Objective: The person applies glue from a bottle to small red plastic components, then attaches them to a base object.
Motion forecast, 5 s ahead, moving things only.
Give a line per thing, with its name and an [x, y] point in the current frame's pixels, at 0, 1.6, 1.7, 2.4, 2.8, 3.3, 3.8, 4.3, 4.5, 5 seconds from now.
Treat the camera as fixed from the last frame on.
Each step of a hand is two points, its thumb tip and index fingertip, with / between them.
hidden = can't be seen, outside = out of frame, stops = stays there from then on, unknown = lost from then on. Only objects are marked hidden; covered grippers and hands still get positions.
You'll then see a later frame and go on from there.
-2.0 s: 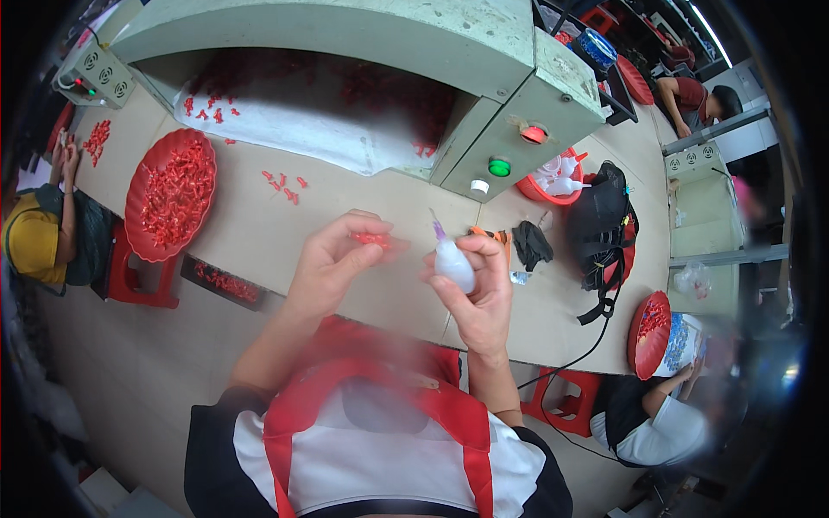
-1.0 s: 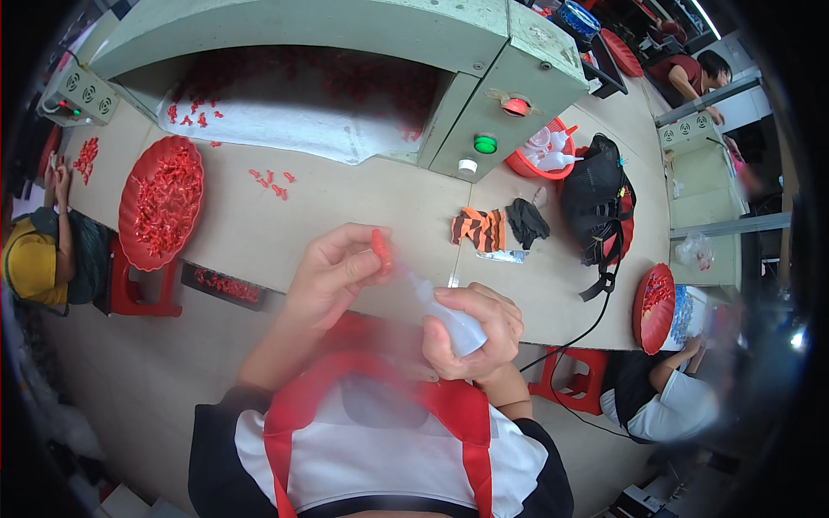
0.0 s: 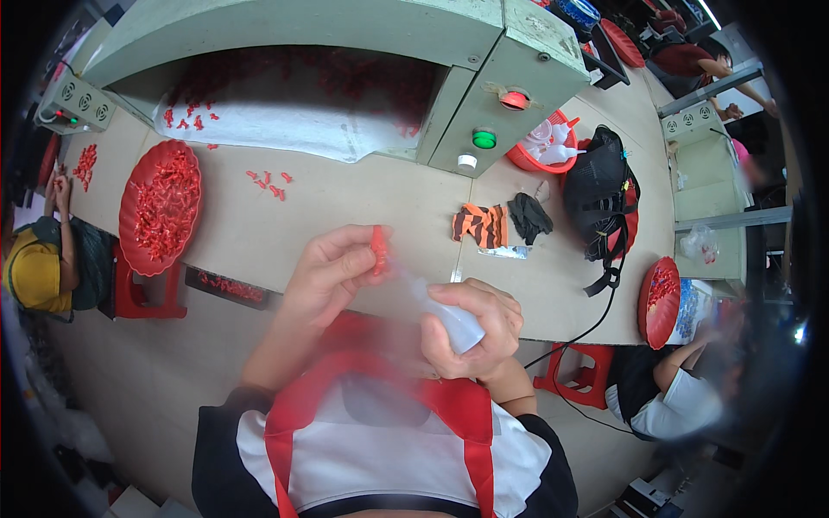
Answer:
white glue bottle with purple nozzle: [452, 322] [385, 202] [387, 216] [408, 304] [429, 295] [435, 262] [433, 247] [433, 290] [418, 304] [413, 300]
red plastic toy body: [380, 251] [309, 227] [315, 228] [362, 244] [366, 253] [360, 269] [357, 264] [339, 223] [337, 227] [337, 231]
small red plastic limb piece: hidden [329, 209] [329, 220] [373, 250] [378, 258] [373, 265] [371, 257] hidden hidden hidden
left hand: [367, 249]/[385, 229] [297, 232]/[307, 212] [302, 232]/[311, 211] [359, 258]/[361, 233] [355, 262]/[363, 241] [344, 279]/[366, 257] [338, 269]/[369, 246] [348, 245]/[338, 214] [347, 247]/[335, 216] [345, 250]/[335, 220]
right hand: [426, 313]/[437, 293] [348, 210]/[340, 210] [348, 219]/[342, 215] [396, 273]/[386, 261] [396, 270]/[392, 258] [394, 269]/[388, 259] [392, 261]/[397, 246] [408, 288]/[426, 252] [399, 298]/[406, 264] [386, 291]/[394, 266]

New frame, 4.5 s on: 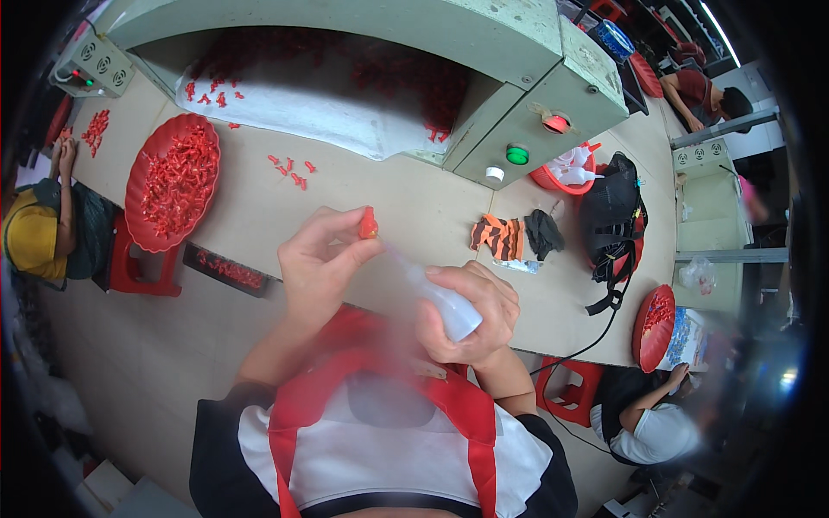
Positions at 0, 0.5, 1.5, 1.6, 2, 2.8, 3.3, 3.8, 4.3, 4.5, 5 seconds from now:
white glue bottle with purple nozzle: [448, 310] [443, 305] [447, 296] [449, 292] [353, 180] [413, 237] [422, 262] [429, 253] [424, 240] [436, 238] [436, 246]
red plastic toy body: [368, 224] [366, 228] [367, 230] [363, 229] [293, 236] [343, 236] [361, 244] [365, 247] [373, 256] [368, 260] [367, 259]
small red plastic limb piece: [310, 166] [310, 166] [310, 166] [310, 166] [310, 166] [355, 240] [374, 249] [379, 248] [361, 248] [355, 248] [352, 246]
left hand: [375, 245]/[367, 213] [372, 248]/[366, 217] [374, 251]/[368, 219] [370, 248]/[364, 218] [306, 252]/[295, 227] [350, 253]/[341, 224] [366, 259]/[359, 228] [376, 265]/[369, 233] [364, 265]/[377, 250] [340, 245]/[377, 246] [337, 242]/[380, 245]
right hand: [428, 301]/[442, 269] [416, 294]/[430, 270] [416, 289]/[431, 262] [419, 286]/[432, 261] [344, 193]/[341, 182] [372, 243]/[374, 243] [393, 257]/[397, 246] [401, 251]/[400, 246] [384, 259]/[390, 257] [392, 250]/[401, 247] [396, 256]/[403, 253]

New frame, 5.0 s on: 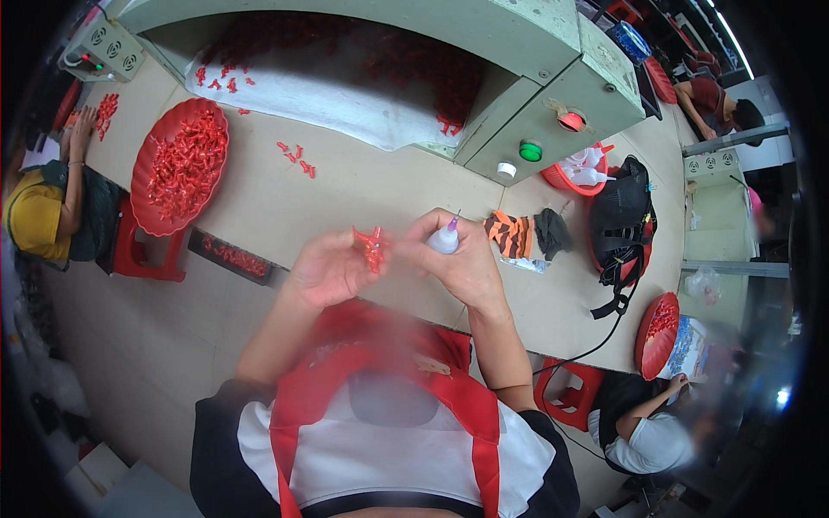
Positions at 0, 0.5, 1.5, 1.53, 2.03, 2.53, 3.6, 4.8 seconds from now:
white glue bottle with purple nozzle: [444, 240] [444, 243] [443, 244] [444, 244] [501, 246] [490, 241] [432, 285] [444, 262]
red plastic toy body: [373, 250] [366, 239] [359, 230] [359, 230] [366, 224] [376, 224] [396, 259] hidden
small red plastic limb piece: [359, 236] [352, 225] [343, 217] [343, 217] [354, 208] [363, 216] hidden hidden
orange and black striped cloth: [510, 234] [510, 234] [510, 234] [510, 234] [507, 227] [496, 223] [473, 224] [473, 224]
left hand: [344, 231]/[387, 236] [337, 213]/[379, 225] [330, 207]/[371, 219] [330, 206]/[371, 218] [349, 211]/[378, 215] [370, 228]/[385, 215] [373, 227]/[402, 245] [264, 68]/[255, 61]
right hand: [403, 248]/[411, 245] [403, 249]/[411, 245] [404, 250]/[411, 246] [405, 250]/[412, 246] [488, 241]/[502, 237] [481, 237]/[490, 234] [415, 279]/[415, 247] [427, 259]/[433, 235]

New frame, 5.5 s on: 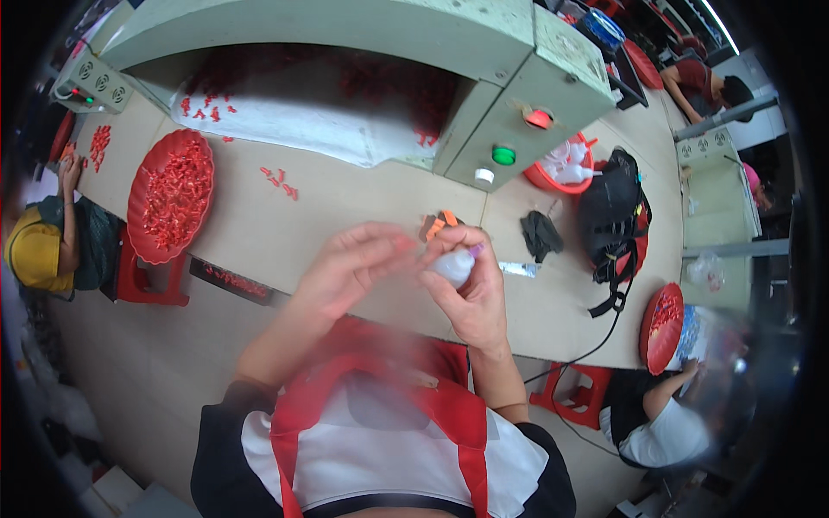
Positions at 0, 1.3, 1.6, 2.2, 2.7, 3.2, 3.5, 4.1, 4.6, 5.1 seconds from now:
white glue bottle with purple nozzle: [453, 267] [470, 338] [468, 337] [475, 283] [463, 245] [441, 232] [388, 104] [397, 160] [403, 258] [401, 282]
red plastic toy body: [403, 243] [395, 257] [396, 259] [386, 253] [385, 248] [359, 257] [319, 251] [322, 236] [335, 246] [336, 253]
small red plastic limb piece: hidden hidden hidden hidden hidden hidden hidden [358, 168] [344, 250] [346, 262]
left hand: [381, 237]/[395, 223] [381, 258]/[402, 234] [381, 258]/[402, 234] [365, 248]/[396, 235] [368, 244]/[393, 237] [347, 254]/[372, 251] [302, 249]/[326, 236] [307, 239]/[325, 220] [321, 248]/[333, 224] [328, 260]/[334, 236]
right hand: [424, 276]/[441, 239] [442, 325]/[459, 308] [441, 324]/[455, 309] [459, 287]/[471, 262] [437, 243]/[437, 237] [429, 222]/[434, 208] [399, 114]/[399, 115] [365, 172]/[370, 170] [356, 259]/[357, 249] [362, 275]/[364, 261]

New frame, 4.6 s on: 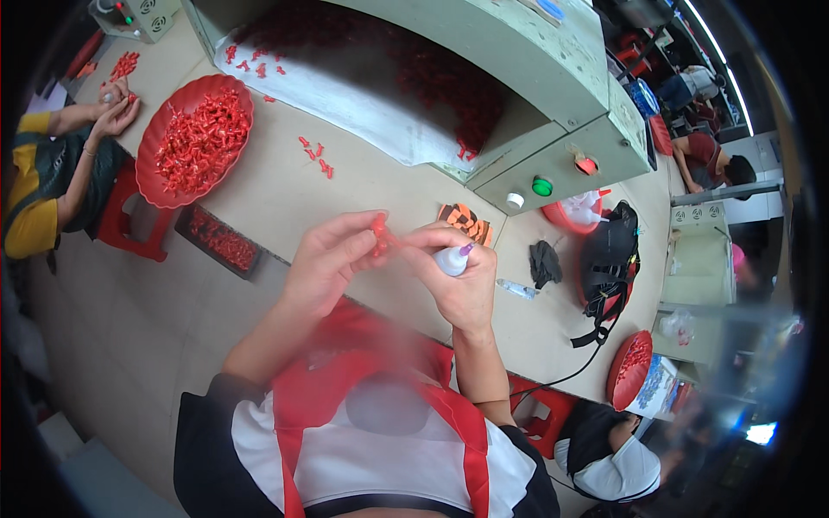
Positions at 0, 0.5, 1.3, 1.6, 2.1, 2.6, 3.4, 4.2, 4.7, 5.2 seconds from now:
white glue bottle with purple nozzle: [452, 260] [447, 283] [447, 288] [451, 283] [455, 277] [456, 260] [475, 253] [456, 319] [457, 321] [451, 292]
red plastic toy body: [380, 236] [384, 243] [386, 246] [393, 245] [390, 254] [387, 266] [389, 238] [384, 234] [383, 237] [363, 231]
small red plastic limb piece: [395, 242] [397, 254] [395, 255] [399, 256] [404, 257] [401, 260] hidden hidden hidden hidden
left hand: [367, 235]/[380, 214] [375, 249]/[384, 226] [378, 256]/[390, 233] [385, 255]/[397, 230] [380, 253]/[394, 236] [373, 260]/[394, 251] [386, 246]/[395, 226] [386, 256]/[384, 224] [384, 258]/[384, 227] [366, 249]/[363, 221]
right hand: [406, 253]/[409, 243] [409, 270]/[416, 256] [413, 273]/[413, 262] unknown

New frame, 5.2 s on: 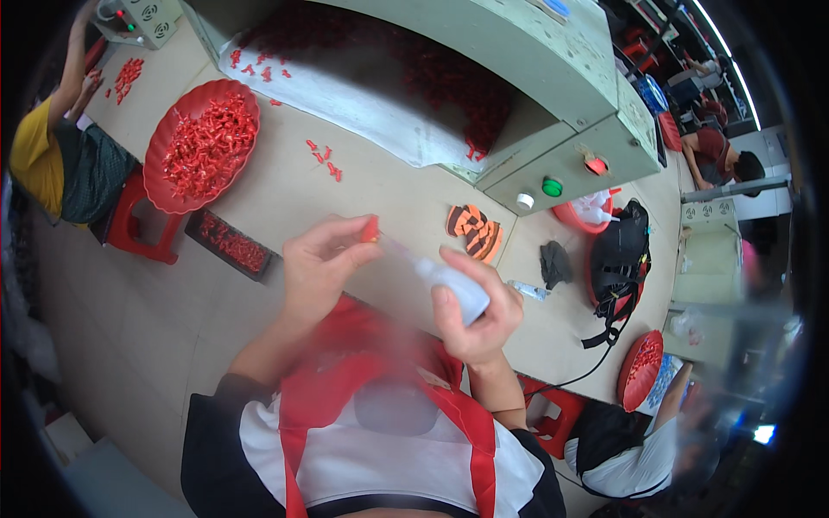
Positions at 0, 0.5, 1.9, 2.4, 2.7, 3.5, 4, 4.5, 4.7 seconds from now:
white glue bottle with purple nozzle: [459, 293] [348, 159] [465, 274] [466, 257] [465, 255] [460, 255] [437, 272] stops
red plastic toy body: [369, 231] [294, 223] [397, 256] [402, 264] [403, 264] [409, 249] [403, 260] stops
small red plastic limb piece: [337, 175] hidden [411, 261] [415, 270] [416, 271] [402, 255] [394, 247] stops
left hand: [372, 249]/[369, 220] [299, 239]/[294, 217] [405, 270]/[404, 241] [406, 278]/[410, 248] [406, 277]/[409, 249] [403, 263]/[409, 241] [379, 234]/[412, 244] stops
right hand: [435, 286]/[446, 260] [347, 175]/[353, 159] [427, 272]/[436, 266] [420, 280]/[441, 261] [419, 282]/[442, 255] [410, 280]/[430, 240] [410, 282]/[415, 241] [406, 283]/[416, 242] [406, 277]/[419, 235]

